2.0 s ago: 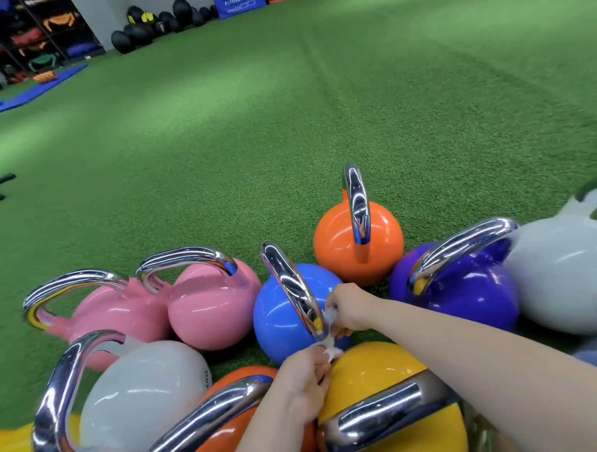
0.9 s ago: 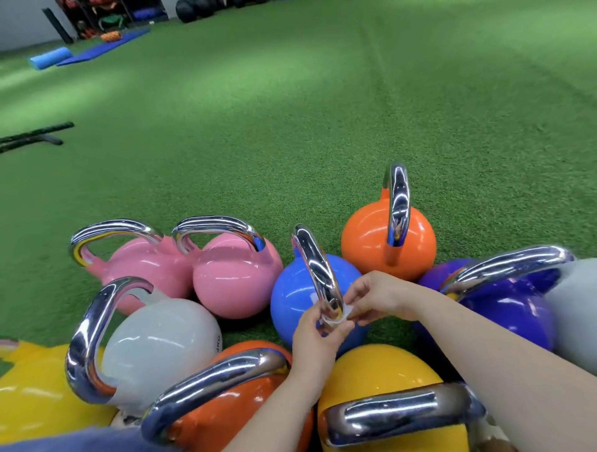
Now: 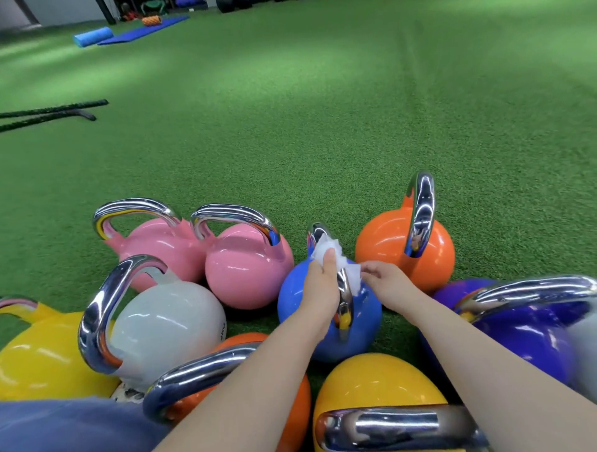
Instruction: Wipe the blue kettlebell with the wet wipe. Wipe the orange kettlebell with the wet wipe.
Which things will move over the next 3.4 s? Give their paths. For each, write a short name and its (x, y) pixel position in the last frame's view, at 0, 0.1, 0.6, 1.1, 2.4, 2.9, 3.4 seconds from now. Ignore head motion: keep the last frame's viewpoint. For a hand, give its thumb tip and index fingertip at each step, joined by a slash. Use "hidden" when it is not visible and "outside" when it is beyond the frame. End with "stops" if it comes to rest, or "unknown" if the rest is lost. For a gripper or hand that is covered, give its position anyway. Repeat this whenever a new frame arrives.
white wet wipe: (336, 261) (338, 273) (326, 226) (317, 219) (381, 291) (436, 288) (434, 226)
left hand: (330, 248)/(329, 256) (342, 272)/(341, 278) (330, 229)/(335, 240) (312, 234)/(322, 251) (370, 289)/(385, 291) (423, 280)/(453, 278) (437, 214)/(442, 214)
right hand: (360, 277)/(349, 277) (366, 288)/(342, 282) (358, 276)/(346, 274) (352, 264)/(345, 267) (445, 278)/(441, 277) (508, 295)/(491, 287) (453, 228)/(438, 200)

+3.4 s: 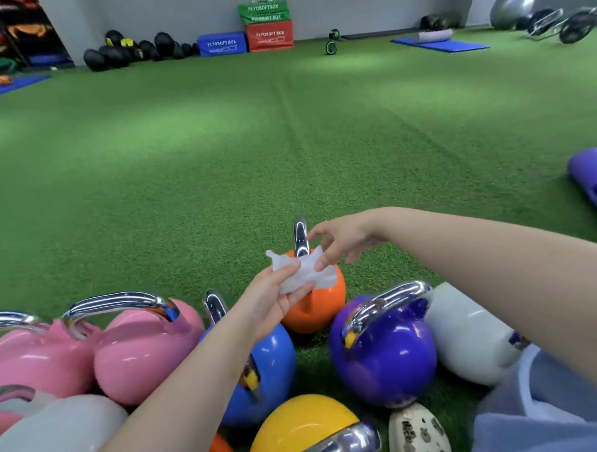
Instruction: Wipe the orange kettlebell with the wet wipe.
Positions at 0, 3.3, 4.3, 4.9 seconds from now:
white wet wipe: (304, 270) (305, 300) (314, 302) (310, 289)
left hand: (301, 262)/(308, 258) (312, 305)/(306, 288) (314, 294)/(308, 280) (317, 279)/(310, 273)
right hand: (316, 270)/(306, 246) (322, 299)/(314, 294) (330, 294)/(320, 282) (320, 275)/(312, 258)

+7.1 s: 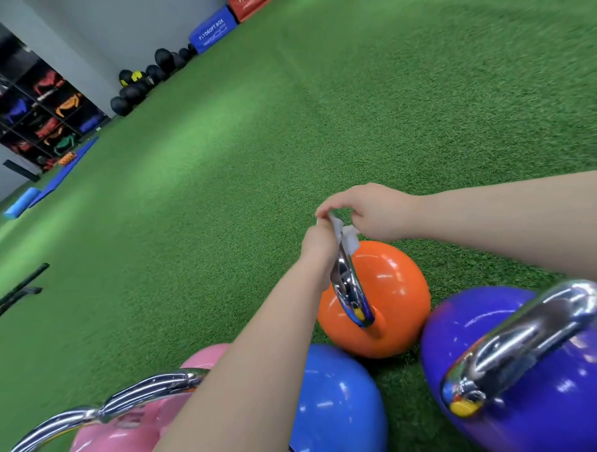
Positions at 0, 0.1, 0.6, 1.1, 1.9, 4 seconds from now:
white wet wipe: (344, 235) (346, 244) (356, 273) (325, 231) (325, 227) hidden
left hand: (325, 213)/(346, 234) (325, 224)/(333, 243) (335, 245)/(342, 260) (331, 212)/(346, 222) (329, 236)/(320, 205) (345, 252)/(344, 255)
right hand: (359, 211)/(313, 209) (362, 214)/(320, 223) (374, 229)/(331, 246) (334, 219)/(305, 211) (315, 205)/(313, 222) (369, 242)/(358, 243)

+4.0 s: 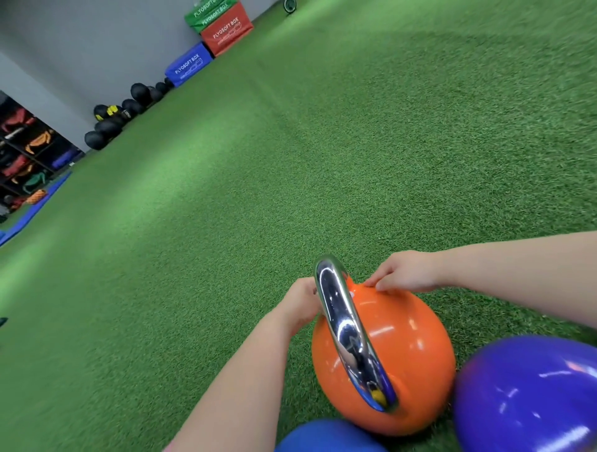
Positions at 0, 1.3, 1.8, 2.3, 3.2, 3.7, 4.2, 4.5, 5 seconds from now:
white wet wipe: hidden (334, 277) (331, 269) (332, 257) (354, 272) (339, 276) (324, 280) (344, 272) (358, 268)
left hand: (345, 299)/(345, 303) (312, 275)/(307, 262) (316, 273)/(323, 267) (302, 266)/(324, 263) (295, 275)/(299, 269) (293, 278)/(294, 272) (288, 280)/(290, 272) (290, 283)/(290, 277) (288, 285)/(288, 277)
right hand: (374, 287)/(360, 287) (345, 256)/(309, 252) (324, 271)/(313, 263) (335, 284)/(337, 275) (343, 298)/(350, 293) unknown

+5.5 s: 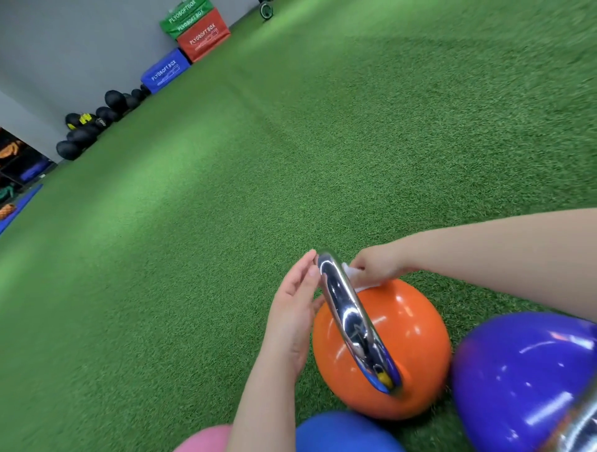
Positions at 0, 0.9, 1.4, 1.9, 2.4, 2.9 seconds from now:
white wet wipe: (353, 274) (327, 250) (334, 281) (343, 276) (322, 264) (345, 323)
left hand: (325, 269)/(322, 252) (326, 267)/(318, 243) (315, 258)/(324, 244) (341, 281)/(326, 249) (308, 286)/(314, 271) (292, 289)/(293, 267)
right hand: (344, 284)/(357, 292) (328, 272)/(327, 271) (340, 272)/(311, 275) (345, 237)/(346, 258) (302, 265)/(313, 287) (310, 295)/(316, 303)

